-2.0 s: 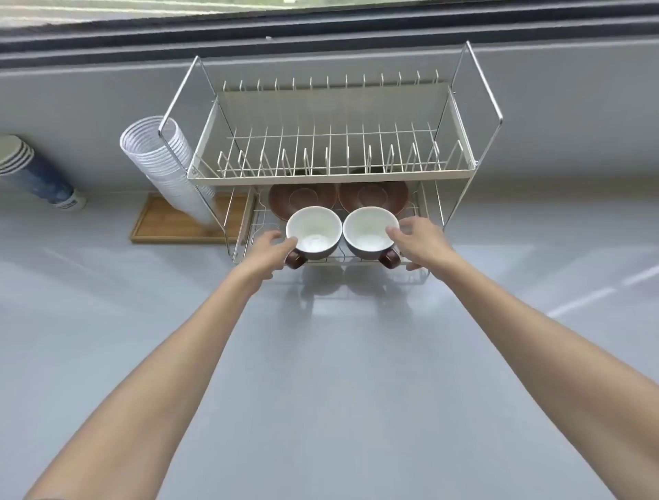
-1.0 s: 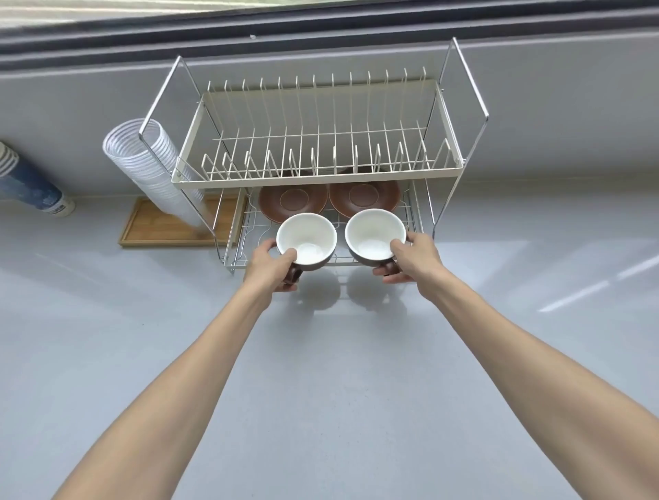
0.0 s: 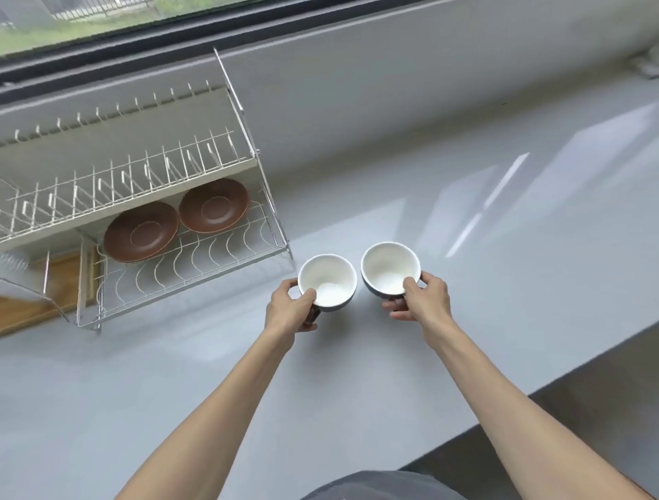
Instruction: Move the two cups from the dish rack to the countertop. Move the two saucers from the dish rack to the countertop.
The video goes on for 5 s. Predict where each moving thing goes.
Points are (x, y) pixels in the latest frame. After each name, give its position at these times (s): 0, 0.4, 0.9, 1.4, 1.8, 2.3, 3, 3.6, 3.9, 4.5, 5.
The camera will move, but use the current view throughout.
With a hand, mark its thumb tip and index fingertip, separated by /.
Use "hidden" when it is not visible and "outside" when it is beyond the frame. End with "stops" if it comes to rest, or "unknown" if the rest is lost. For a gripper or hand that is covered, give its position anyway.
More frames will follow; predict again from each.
brown cup with white interior: (327, 282) (384, 248) (401, 235) stops
brown cup with white interior: (390, 270) (447, 253) (462, 247) stops
brown saucer: (214, 206) (214, 206) (214, 206) (214, 206) (214, 206) (214, 206) (214, 206) (214, 206) (214, 206) (212, 206) (219, 221)
left hand: (309, 296)/(303, 282) (369, 260)/(359, 250) (387, 248)/(375, 237) (388, 250)/(376, 240) (390, 248)/(376, 241) (371, 254)/(365, 253) (230, 279)/(227, 262) (172, 264)/(161, 244) (190, 238)/(175, 223) (191, 224)/(172, 219) (201, 240)/(189, 235)
right hand: (410, 287)/(402, 276) (464, 271)/(459, 259) (480, 264)/(475, 253) (476, 269)/(471, 258) (476, 270)/(472, 258) (476, 261)/(478, 264) (309, 265)/(317, 244) (223, 232)/(229, 206) (215, 213)/(227, 200) unknown

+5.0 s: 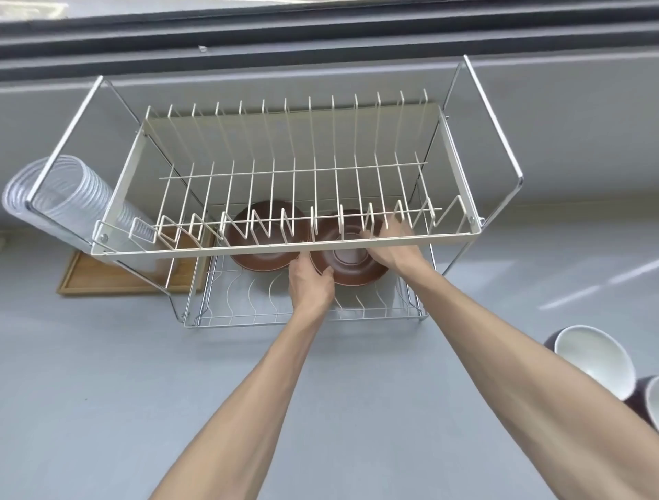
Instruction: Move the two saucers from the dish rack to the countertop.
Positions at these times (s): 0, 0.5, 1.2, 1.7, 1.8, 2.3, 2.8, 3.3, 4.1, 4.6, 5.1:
brown saucer: (350, 248) (342, 276) (382, 372) (490, 455) (513, 469) outside outside outside outside stops
left hand: (329, 269)/(315, 256) (312, 301)/(296, 266) (354, 388)/(344, 350) (472, 456)/(451, 409) (495, 465)/(476, 419) outside/(598, 473) outside/(625, 485) outside/(613, 480) (417, 415)/(409, 382) (251, 349)/(239, 305) (231, 271)/(217, 253)
right hand: (362, 230)/(381, 227) (372, 262)/(381, 252) (427, 369)/(436, 350) (548, 469)/(549, 448) (575, 488)/(574, 467) outside outside outside (504, 414)/(497, 388) (344, 331)/(351, 292) (307, 265)/(319, 235)

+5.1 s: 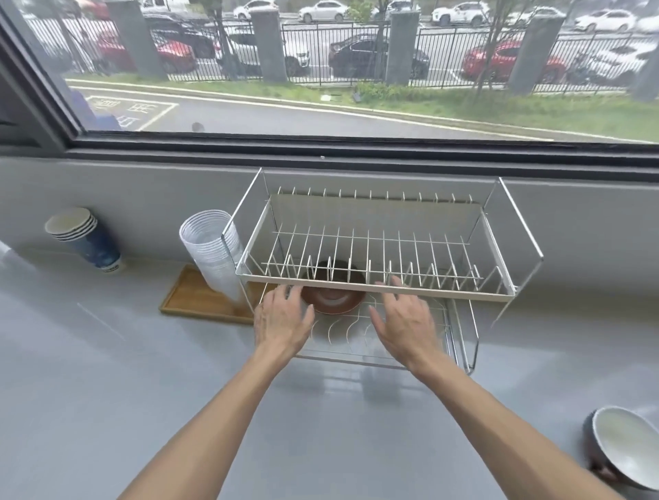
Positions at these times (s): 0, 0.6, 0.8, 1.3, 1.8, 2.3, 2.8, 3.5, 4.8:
brown saucer: (334, 293) (333, 290) (334, 289) (348, 311) (368, 359) (445, 469) outside outside outside
left hand: (311, 306)/(299, 291) (312, 281)/(299, 273) (319, 280)/(306, 267) (338, 291)/(318, 280) (355, 345)/(336, 317) (439, 458)/(418, 408) outside/(521, 486) outside/(547, 485) (559, 494)/(538, 448)
right hand: (371, 310)/(380, 288) (350, 285)/(364, 271) (347, 278)/(357, 270) (365, 293)/(370, 301) (397, 355)/(401, 346) (495, 481)/(494, 462) outside outside outside

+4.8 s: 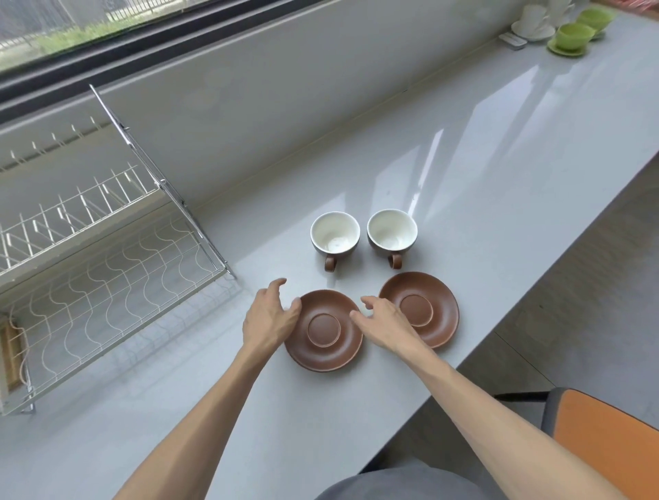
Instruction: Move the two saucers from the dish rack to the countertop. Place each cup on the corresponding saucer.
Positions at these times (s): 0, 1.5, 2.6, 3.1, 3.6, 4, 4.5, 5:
brown cup with white interior: (392, 232) (395, 234) (422, 299) stops
left hand: (297, 297)/(283, 279) (383, 244)/(385, 230) (398, 310)/(411, 292) (400, 309)/(416, 296) (402, 306)/(406, 293) (373, 294)/(371, 280) (305, 251)/(296, 237) (321, 234)/(306, 219)
right hand: (353, 311)/(364, 297) (422, 246)/(415, 232) (455, 315)/(441, 296) (454, 318)/(445, 297) (455, 315)/(446, 295) (440, 273)/(448, 260) (369, 242)/(380, 226) (341, 232)/(356, 220)

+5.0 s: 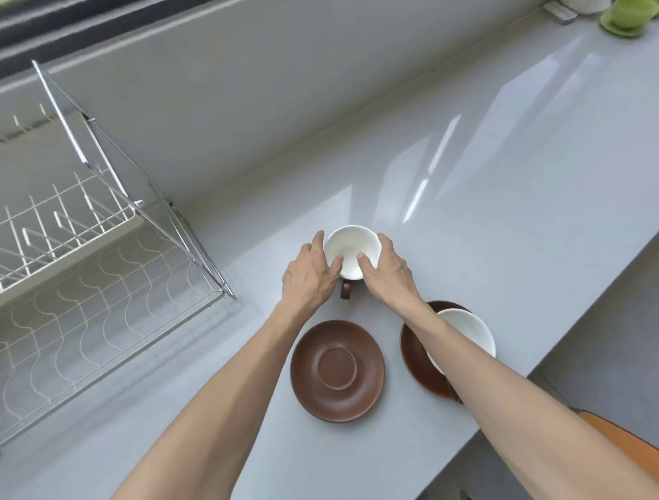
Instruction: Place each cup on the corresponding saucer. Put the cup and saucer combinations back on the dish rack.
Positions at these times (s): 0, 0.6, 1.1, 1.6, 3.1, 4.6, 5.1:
brown cup with white interior: (351, 253) (349, 260) (342, 301) (336, 358) (338, 367) (113, 348) (101, 273)
brown saucer: (337, 370) (337, 370) (337, 370) (337, 370) (338, 396) (146, 374) (128, 300)
left hand: (338, 254)/(320, 232) (326, 267)/(327, 247) (314, 309)/(316, 288) (307, 370)/(310, 347) (309, 367)/(303, 355) (67, 370)/(77, 354) (70, 288)/(75, 286)
right hand: (363, 254)/(378, 237) (376, 263)/(374, 242) (375, 306)/(365, 278) (369, 360)/(358, 329) (367, 356)/(363, 339) (135, 320)/(135, 313) (127, 246)/(134, 262)

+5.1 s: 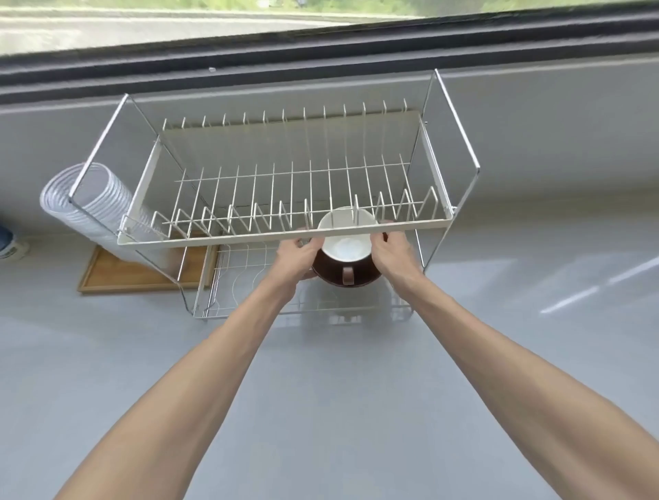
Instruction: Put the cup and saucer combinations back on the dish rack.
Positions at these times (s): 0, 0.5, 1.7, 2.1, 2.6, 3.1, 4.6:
brown cup with white interior: (347, 237) (355, 223) stops
brown cup with white interior: outside outside outside outside outside outside (343, 362)
brown saucer: outside outside outside outside outside outside (341, 401)
brown saucer: (347, 267) (355, 252) (354, 242) stops
left hand: (326, 238)/(323, 237) (334, 220)/(332, 224) (355, 290)/(352, 269) (471, 389)/(469, 349) outside/(608, 450) outside/(620, 475) (314, 365)/(312, 343)
right hand: (377, 227)/(369, 241) (384, 215)/(376, 219) (392, 286)/(395, 267) (550, 392)/(565, 359) outside outside (378, 344)/(365, 335)

